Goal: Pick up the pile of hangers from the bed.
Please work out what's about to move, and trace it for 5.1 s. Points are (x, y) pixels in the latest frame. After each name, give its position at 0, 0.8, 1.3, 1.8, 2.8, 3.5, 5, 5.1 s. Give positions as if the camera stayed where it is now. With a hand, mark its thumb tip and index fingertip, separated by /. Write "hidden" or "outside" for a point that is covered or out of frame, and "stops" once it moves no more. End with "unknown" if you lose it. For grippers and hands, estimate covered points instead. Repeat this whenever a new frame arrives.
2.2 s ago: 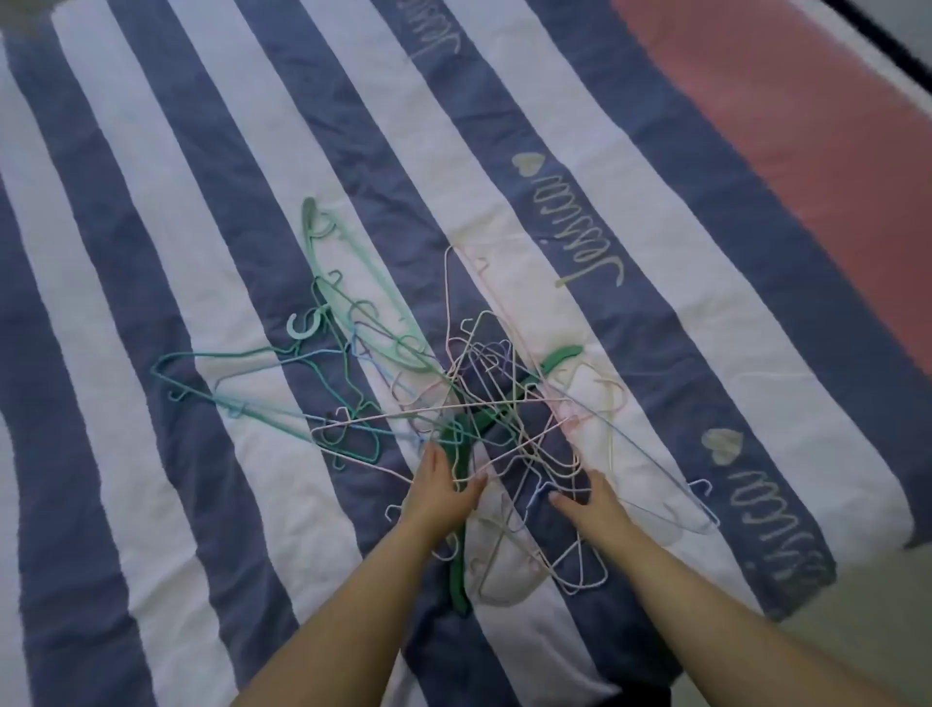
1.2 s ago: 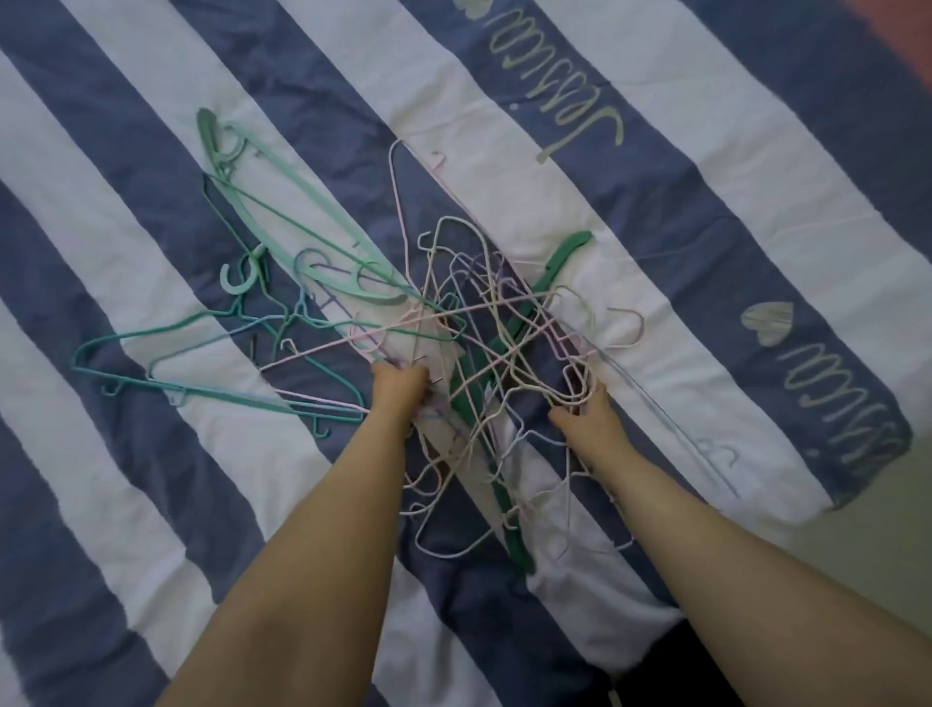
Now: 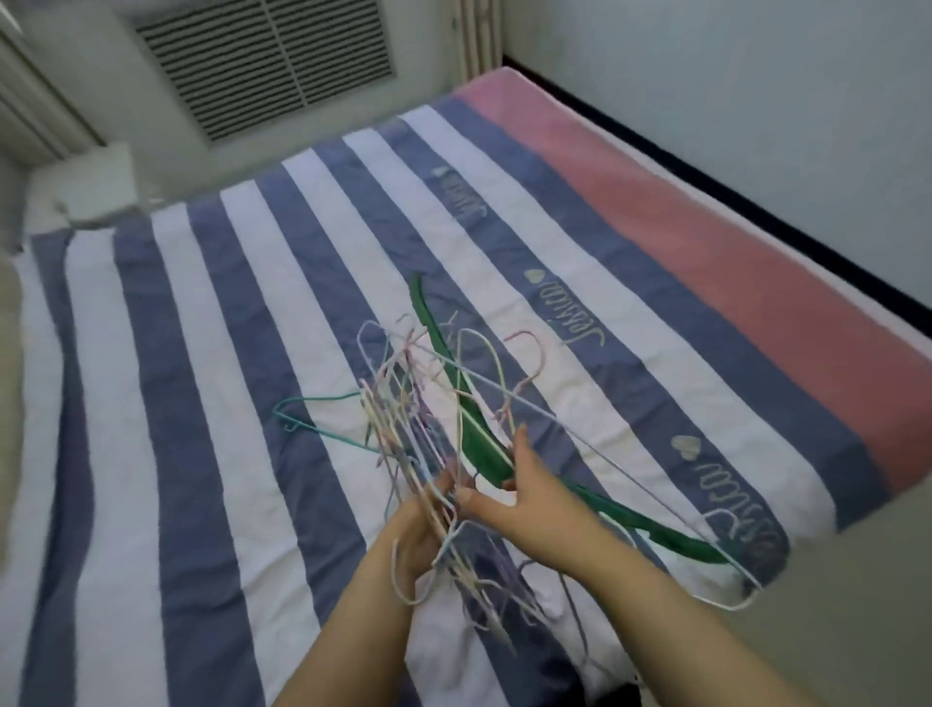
pile of assorted hangers: (444, 452) (312, 515) (315, 548) (240, 596) (134, 524) (220, 484) (213, 464) (210, 466)
teal hanger: (364, 424) (364, 424) (364, 424) (364, 424) (364, 424) (364, 424) (333, 429) (331, 436)
thin green wire hanger: (328, 415) (328, 415) (328, 415) (328, 415) (328, 415) (328, 415) (324, 382) (338, 399)
wide mint plastic hanger: (386, 438) (386, 438) (386, 438) (386, 438) (386, 438) (386, 438) (345, 443) (350, 456)
left hand: (450, 475)/(469, 480) (310, 528)/(318, 523) (316, 520)/(335, 519) (253, 551)/(290, 549) (187, 503)/(187, 519) (254, 483)/(260, 494) (243, 457)/(242, 465) (246, 464)/(241, 469)
right hand: (454, 489)/(515, 415) (436, 469)/(452, 452) (375, 519)/(391, 516) (309, 518)/(297, 540) (336, 470)/(352, 476) (379, 453)/(424, 420) (329, 422)/(336, 391) (336, 426)/(346, 414)

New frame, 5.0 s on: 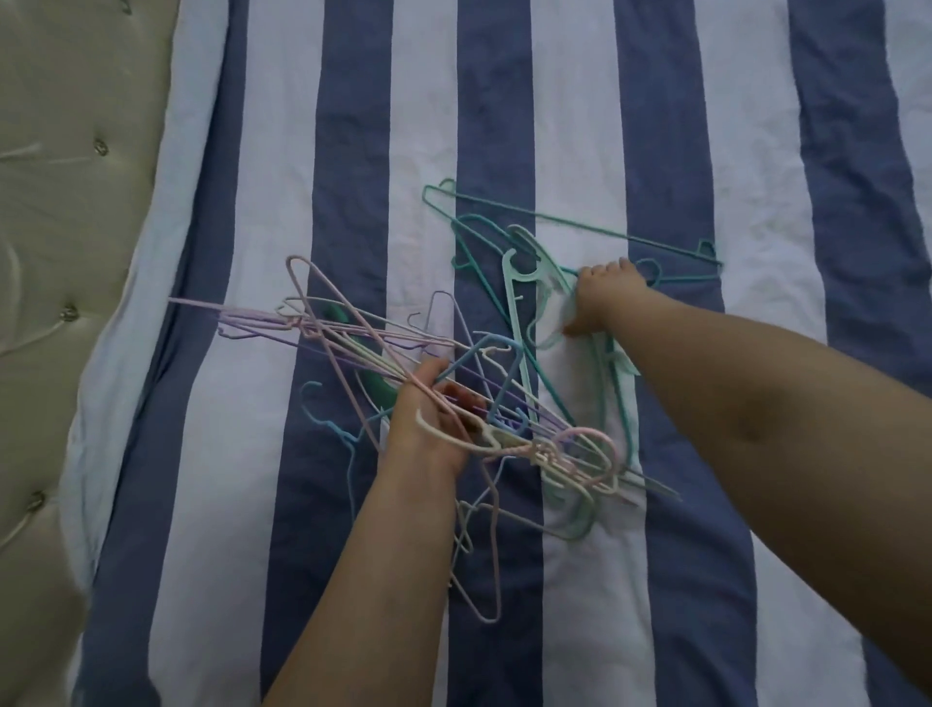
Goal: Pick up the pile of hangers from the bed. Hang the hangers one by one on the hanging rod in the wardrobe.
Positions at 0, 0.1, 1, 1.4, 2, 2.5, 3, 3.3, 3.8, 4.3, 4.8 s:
pile of assorted hangers: (430, 401) (429, 407) outside hidden hidden hidden hidden hidden hidden hidden hidden
teal hanger: (546, 321) (540, 331) outside outside hidden hidden hidden hidden hidden hidden hidden
thin green wire hanger: (575, 248) (584, 287) outside hidden hidden hidden hidden hidden hidden hidden hidden
wide mint plastic hanger: (561, 357) (562, 383) outside hidden hidden hidden hidden hidden hidden hidden hidden
left hand: (451, 355)/(456, 388) (453, 371)/(456, 399) outside unknown
right hand: (563, 324)/(588, 273) (571, 337)/(588, 320) outside unknown

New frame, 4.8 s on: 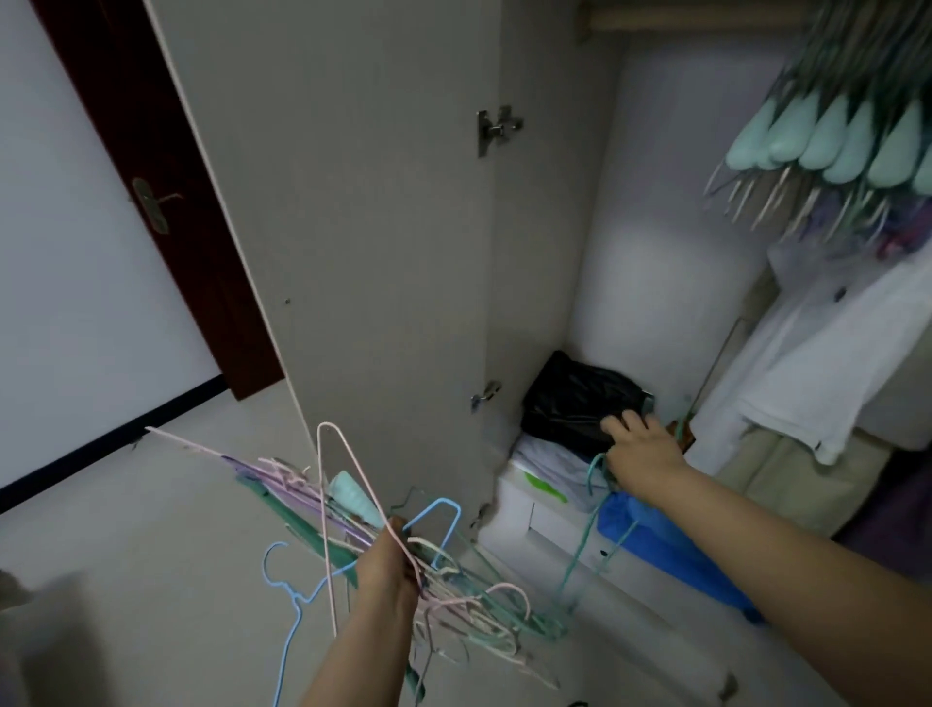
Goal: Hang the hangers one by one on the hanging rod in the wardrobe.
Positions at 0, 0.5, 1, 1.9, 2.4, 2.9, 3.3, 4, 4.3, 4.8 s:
pile of assorted hangers: (386, 547) (499, 512) (495, 471) (481, 395) (464, 371) (480, 357) (479, 365) (583, 495) (635, 505) (608, 428)
teal hanger: (619, 503) (720, 509) (712, 490) (644, 398) (639, 259) (691, 105) (760, 118) (736, 150) stops
thin green wire hanger: hidden hidden hidden (572, 337) (537, 309) (555, 298) (560, 312) (702, 512) (733, 557) (676, 452)
wide mint plastic hanger: (430, 554) (539, 509) (520, 465) (493, 367) (475, 354) (486, 343) (490, 351) (617, 499) (664, 522) (647, 447)
left hand: (405, 524)/(404, 532) (526, 482)/(525, 486) (525, 444)/(529, 442) (492, 331)/(506, 325) (474, 346)/(477, 338) (489, 330)/(492, 323) (495, 321)/(506, 317) (611, 467)/(632, 474) (651, 468)/(673, 484) (625, 397)/(629, 419)
right hand: (618, 478)/(618, 459) (713, 484)/(707, 462) (752, 484)/(761, 495) (657, 354)/(655, 359) (664, 256)/(648, 248) (694, 134)/(690, 115) (722, 156)/(703, 141) (619, 458)/(634, 471) (660, 441)/(675, 465) (709, 404)/(698, 391)

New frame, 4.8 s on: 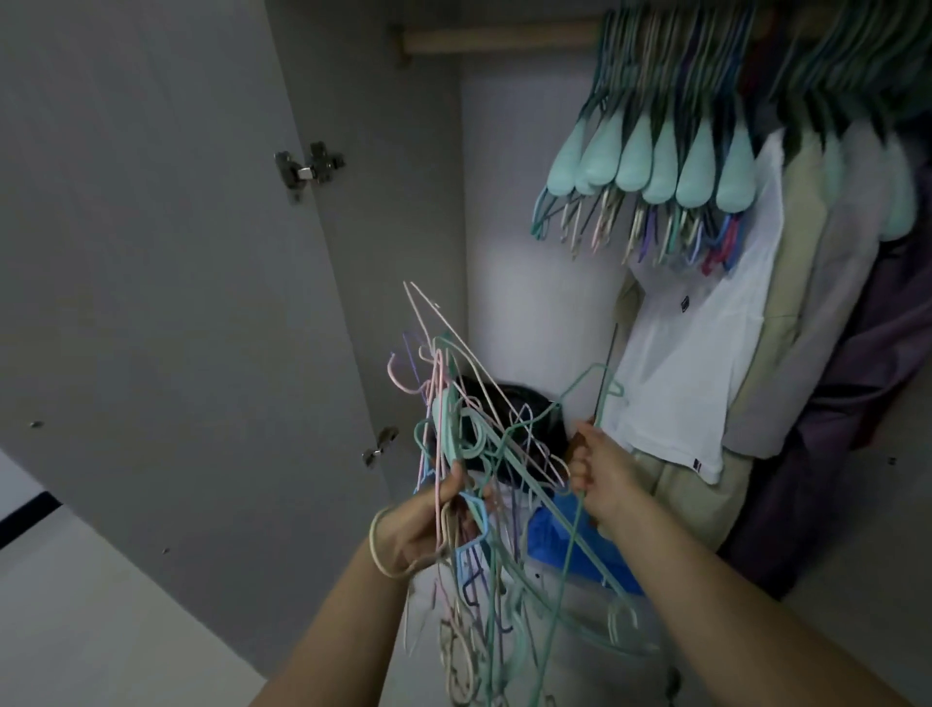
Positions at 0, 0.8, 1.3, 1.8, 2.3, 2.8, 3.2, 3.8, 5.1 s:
pile of assorted hangers: (466, 510) (414, 452) (394, 418) (425, 424) (434, 423) (427, 437) (428, 440) (414, 434) (357, 381)
thin green wire hanger: (561, 496) (488, 418) (448, 398) (473, 406) (495, 416) (526, 396) (546, 389) (572, 435) (453, 115)
wide mint plastic hanger: (510, 525) (475, 471) (443, 449) (466, 460) (467, 448) (462, 462) (451, 470) (433, 477) (382, 420)
left hand: (476, 474)/(492, 490) (420, 416)/(427, 425) (406, 384)/(410, 398) (432, 377)/(444, 395) (435, 370)/(450, 394) (451, 395)/(453, 407) (435, 403)/(438, 414) (426, 407)/(420, 418) (382, 362)/(365, 375)
right hand: (585, 437)/(573, 425) (531, 415)/(511, 440) (501, 405)/(521, 434) (513, 412)/(498, 433) (504, 400)/(501, 368) (501, 388)/(540, 397) (524, 401)/(565, 416) (614, 443)/(631, 430) (508, 189)/(521, 172)

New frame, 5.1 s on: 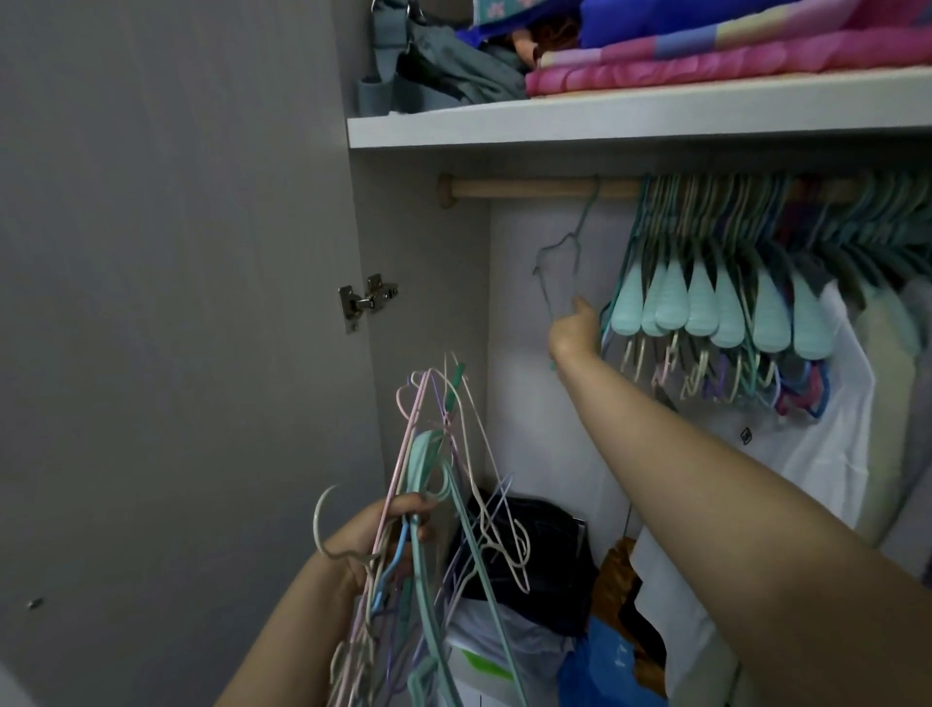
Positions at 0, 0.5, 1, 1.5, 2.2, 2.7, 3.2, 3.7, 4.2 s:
pile of assorted hangers: (415, 532) (400, 558) (400, 585) (390, 590) (384, 573) (374, 559) (362, 542) (374, 545) (382, 535)
thin green wire hanger: (561, 277) (580, 336) stops
pale lavender wire hanger: (481, 532) (481, 539) (481, 548) (495, 550) (486, 553) (477, 521) (481, 499) (483, 501) (535, 605)
wide mint plastic hanger: (444, 583) (430, 638) (423, 667) (423, 675) (433, 680) (427, 665) (415, 643) (436, 636) (430, 635)
left hand: (445, 509)/(422, 524) (427, 535)/(406, 541) (424, 583)/(406, 594) (415, 586)/(399, 611) (400, 568)/(382, 578) (384, 538)/(372, 540) (361, 537)/(365, 525) (385, 505)/(388, 516) (403, 505)/(392, 505)
right hand: (563, 320)/(572, 303) (595, 362)/(623, 324) (505, 500)/(504, 517) (552, 489)/(534, 487) (560, 504)/(537, 509) (527, 451)/(526, 459) (543, 431)/(535, 439) (545, 441)/(536, 441) (509, 482)/(512, 480)

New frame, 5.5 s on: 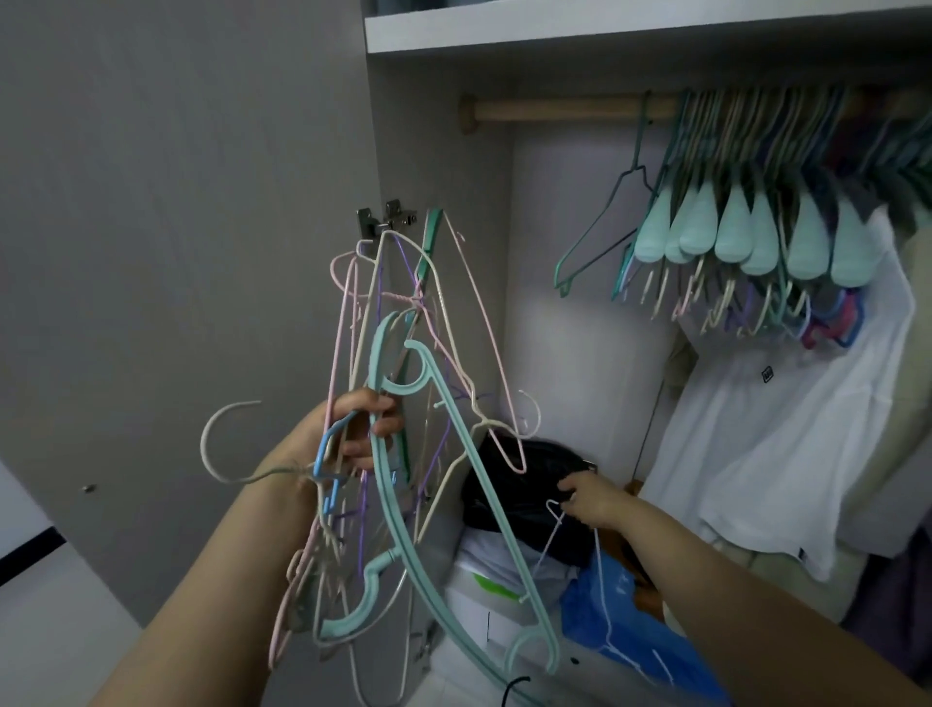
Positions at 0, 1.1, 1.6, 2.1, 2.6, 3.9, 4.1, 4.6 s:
pile of assorted hangers: (386, 437) (466, 504) (480, 497) (479, 483) (458, 472) (436, 430) (446, 442) (471, 425)
pale lavender wire hanger: (597, 583) (547, 546) (605, 544) (724, 510) (571, 440) (646, 218) (650, 234) (650, 234)
wide mint plastic hanger: (437, 518) (516, 571) (528, 549) (517, 527) (494, 530) (483, 484) (496, 481) (522, 457)
left hand: (392, 403)/(391, 411) (493, 479)/(504, 496) (502, 466)/(508, 481) (502, 465)/(503, 473) (478, 442)/(474, 454) (456, 387)/(444, 397) (468, 395)/(456, 404) (486, 394)/(497, 396)
right hand: (562, 506)/(556, 493) (493, 494)/(517, 462) (659, 534)/(686, 545) (807, 661)/(804, 699) (585, 468)/(578, 444) (630, 248)/(651, 212) (509, 378)/(545, 327) (559, 570)/(591, 482)

